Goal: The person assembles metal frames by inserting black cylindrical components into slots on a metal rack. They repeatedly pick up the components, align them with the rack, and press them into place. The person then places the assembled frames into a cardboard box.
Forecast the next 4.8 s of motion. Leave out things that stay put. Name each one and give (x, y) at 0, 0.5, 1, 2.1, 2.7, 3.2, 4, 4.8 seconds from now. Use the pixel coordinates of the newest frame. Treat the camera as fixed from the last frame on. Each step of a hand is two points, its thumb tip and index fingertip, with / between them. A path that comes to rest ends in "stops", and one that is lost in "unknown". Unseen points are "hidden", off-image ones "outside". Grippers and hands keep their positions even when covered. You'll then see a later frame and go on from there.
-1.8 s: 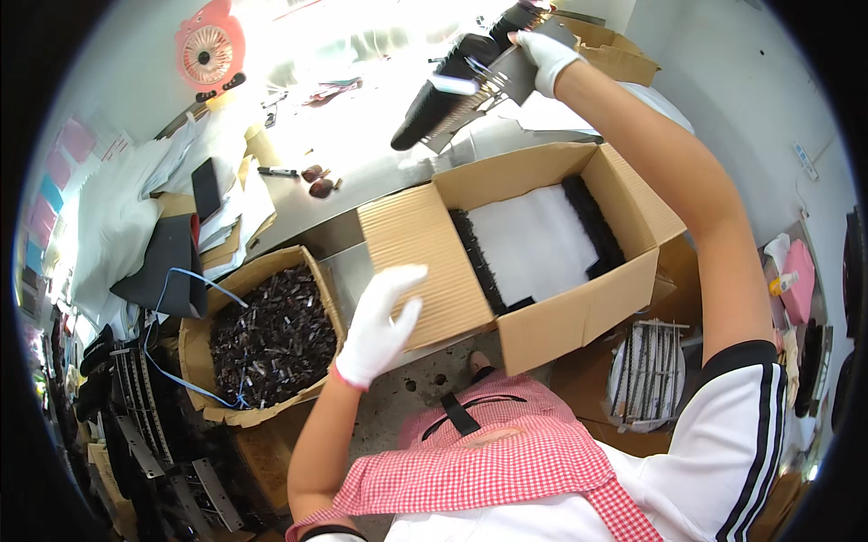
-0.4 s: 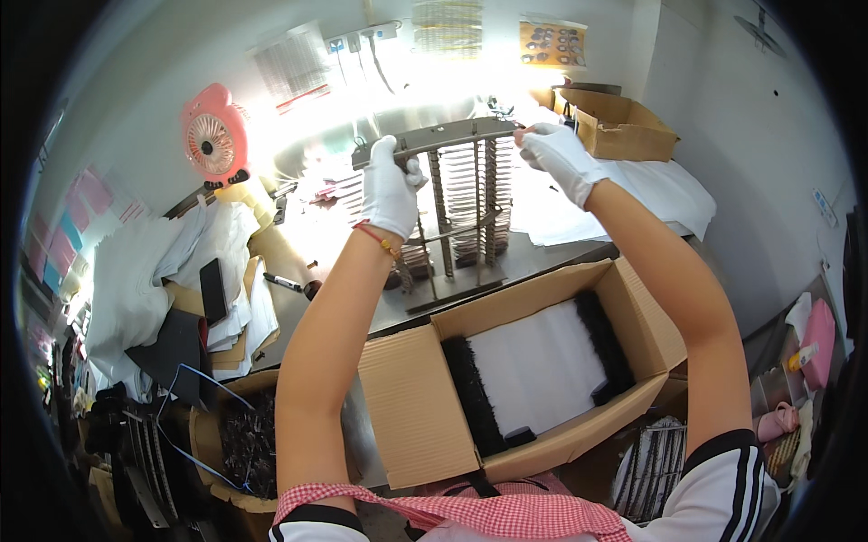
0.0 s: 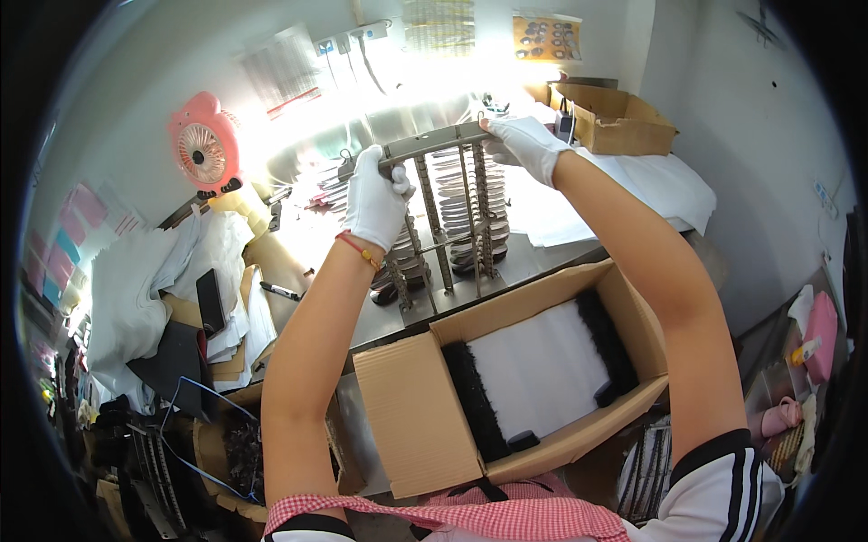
metal rack holding dark lenses: (439, 217) (433, 220) (437, 224) (426, 234) stops
stack of dark lenses: hidden (510, 201) (506, 228) (513, 285) (486, 272) (494, 278) (484, 270) (501, 280)
stack of dark lenses: hidden (481, 176) (481, 176) (481, 176) (481, 176) (481, 176) (465, 193) (602, 369)
left hand: (375, 145)/(389, 154) (433, 273)/(447, 283) (467, 284)/(463, 272) (479, 270)/(486, 264) (482, 271)/(488, 269) (478, 258)/(480, 256) (487, 274)/(490, 274) (479, 266)/(476, 264)
right hand: (476, 116)/(474, 129) (502, 249)/(504, 243) (503, 244)/(508, 216) (512, 289)/(492, 259) (482, 227)/(463, 201) (494, 220)/(478, 207) (471, 211)/(451, 191) (485, 225)/(472, 209)

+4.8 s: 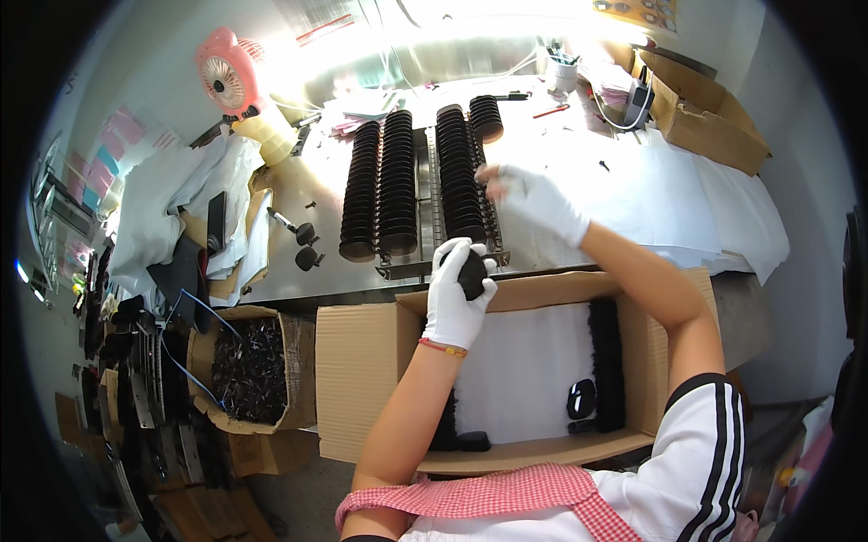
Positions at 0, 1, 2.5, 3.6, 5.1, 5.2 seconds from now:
stack of dark lenses: (472, 275) (461, 273) hidden (578, 385) (583, 410) (582, 411)
stack of dark lenses: (486, 117) (473, 110) hidden (590, 347) (574, 380) (574, 381)
left hand: (464, 245)/(464, 241) (469, 254)/(471, 239) (497, 261)/(498, 251) (561, 389)/(564, 365) (573, 412)/(576, 401) (571, 413)/(573, 403)
right hand: (488, 197)/(481, 172) (484, 125)/(468, 106) (495, 114)/(481, 99) (589, 351)/(585, 312) (583, 386)/(563, 363) (583, 386)/(564, 363)

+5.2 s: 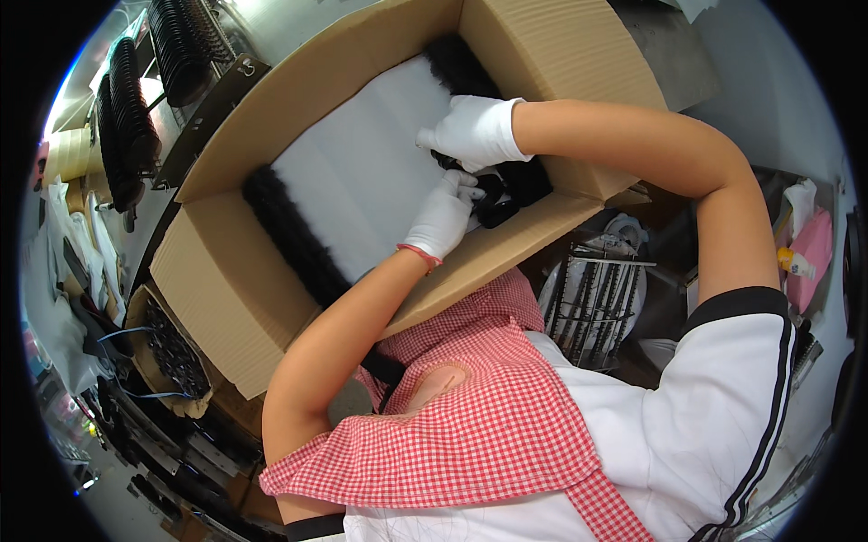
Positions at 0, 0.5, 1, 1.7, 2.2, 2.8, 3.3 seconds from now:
stack of dark lenses: (449, 157) (434, 138) (448, 161) (474, 193) (468, 201) (481, 199) (477, 201)
left hand: (474, 198)/(473, 184) (463, 172)/(453, 171) (482, 218)/(483, 188) (465, 238)/(452, 203) (468, 228)/(451, 185) (468, 209)/(465, 182) (470, 213)/(462, 187)
right hand: (471, 158)/(433, 140) (457, 136)/(431, 117) (468, 158)/(440, 142) (502, 194)/(466, 179) (498, 201)/(473, 175) (501, 215)/(512, 178) (484, 224)/(498, 189)

